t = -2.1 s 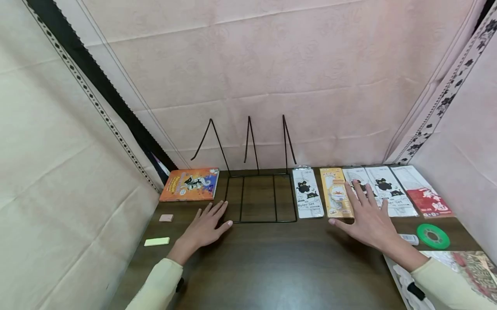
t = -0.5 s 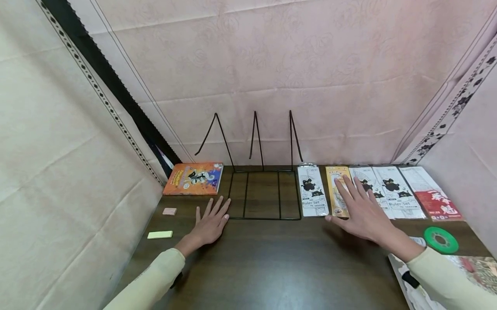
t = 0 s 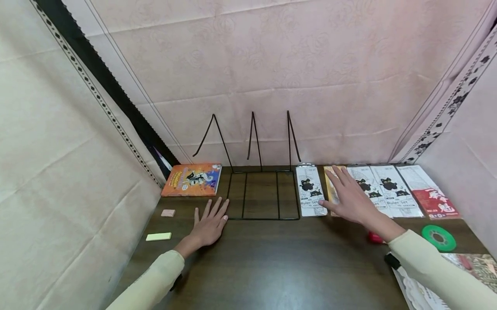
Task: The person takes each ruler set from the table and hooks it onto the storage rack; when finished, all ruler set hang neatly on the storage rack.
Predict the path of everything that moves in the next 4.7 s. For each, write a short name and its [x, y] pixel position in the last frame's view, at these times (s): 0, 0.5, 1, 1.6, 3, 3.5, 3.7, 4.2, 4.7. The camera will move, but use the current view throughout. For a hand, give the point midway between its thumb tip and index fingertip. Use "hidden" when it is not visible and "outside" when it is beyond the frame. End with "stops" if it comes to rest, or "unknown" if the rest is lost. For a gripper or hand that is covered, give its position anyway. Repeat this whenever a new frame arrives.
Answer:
white ruler set with black cartoon: [311, 190] [311, 190] [311, 190] [311, 190] [311, 190] [313, 193] [316, 192] [305, 191] [279, 189]
right hand: [321, 186] [317, 185] [315, 183] [314, 185] [314, 185] [316, 186] [317, 184] [304, 180] [281, 183]

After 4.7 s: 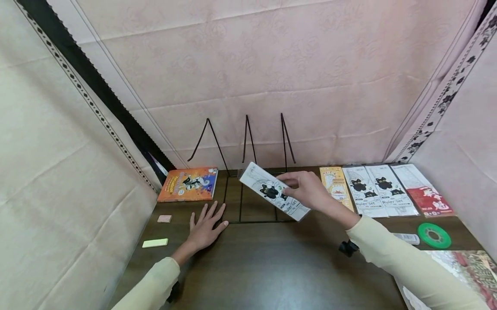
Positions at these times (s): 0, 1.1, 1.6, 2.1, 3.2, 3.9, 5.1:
white ruler set with black cartoon: [274, 191] [225, 187] [223, 183] [224, 181] [223, 164] [219, 155] [211, 153]
right hand: [277, 185] [234, 183] [231, 179] [232, 177] [229, 163] [224, 156] [236, 165]

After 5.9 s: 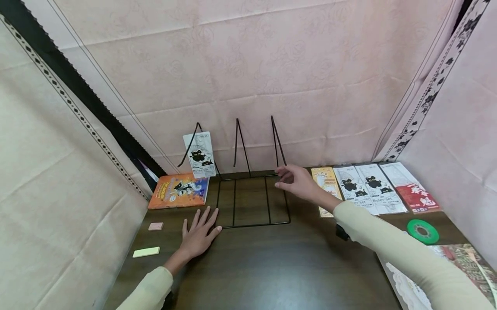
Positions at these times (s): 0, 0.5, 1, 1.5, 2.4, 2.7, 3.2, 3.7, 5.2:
yellow ruler set: [328, 188] [328, 188] [328, 188] [328, 188] [325, 192] [324, 192] [323, 192] [322, 191] [296, 184]
right hand: [273, 178] [305, 178] [329, 175] [331, 180] [323, 184] [323, 183] [322, 183] [322, 184] [300, 176]

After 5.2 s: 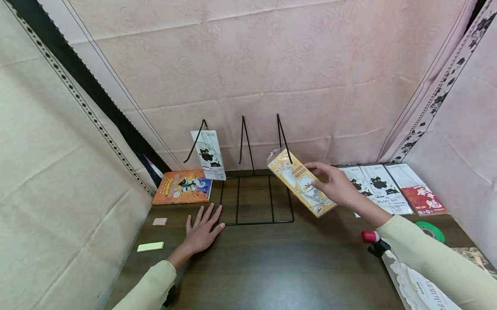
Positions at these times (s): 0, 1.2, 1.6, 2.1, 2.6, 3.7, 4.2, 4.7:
yellow ruler set: [302, 183] [272, 189] [271, 187] [272, 181] [268, 175] [264, 160] [260, 155] [256, 152]
right hand: [305, 175] [283, 186] [281, 183] [281, 177] [278, 173] [273, 159] [267, 156] [263, 156]

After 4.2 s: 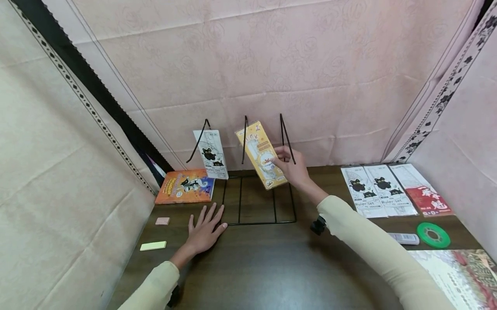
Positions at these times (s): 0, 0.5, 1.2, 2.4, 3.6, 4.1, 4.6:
yellow ruler set: [262, 155] [258, 152] [248, 152] stops
right hand: [270, 155] [265, 156] [269, 162] [329, 162] [355, 173] [362, 182] [361, 185]

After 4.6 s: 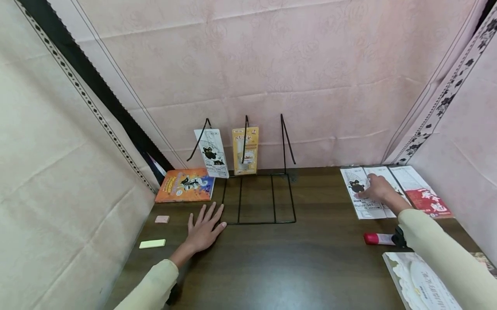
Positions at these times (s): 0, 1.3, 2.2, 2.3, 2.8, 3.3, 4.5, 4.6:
white ruler set with black cartoon: [362, 193] [361, 192] [359, 189] [357, 189] [341, 185] [330, 184] [326, 180] [326, 180]
right hand: [361, 186] [362, 184] [357, 181] [355, 180] [338, 177] [330, 181] [336, 179] [335, 178]

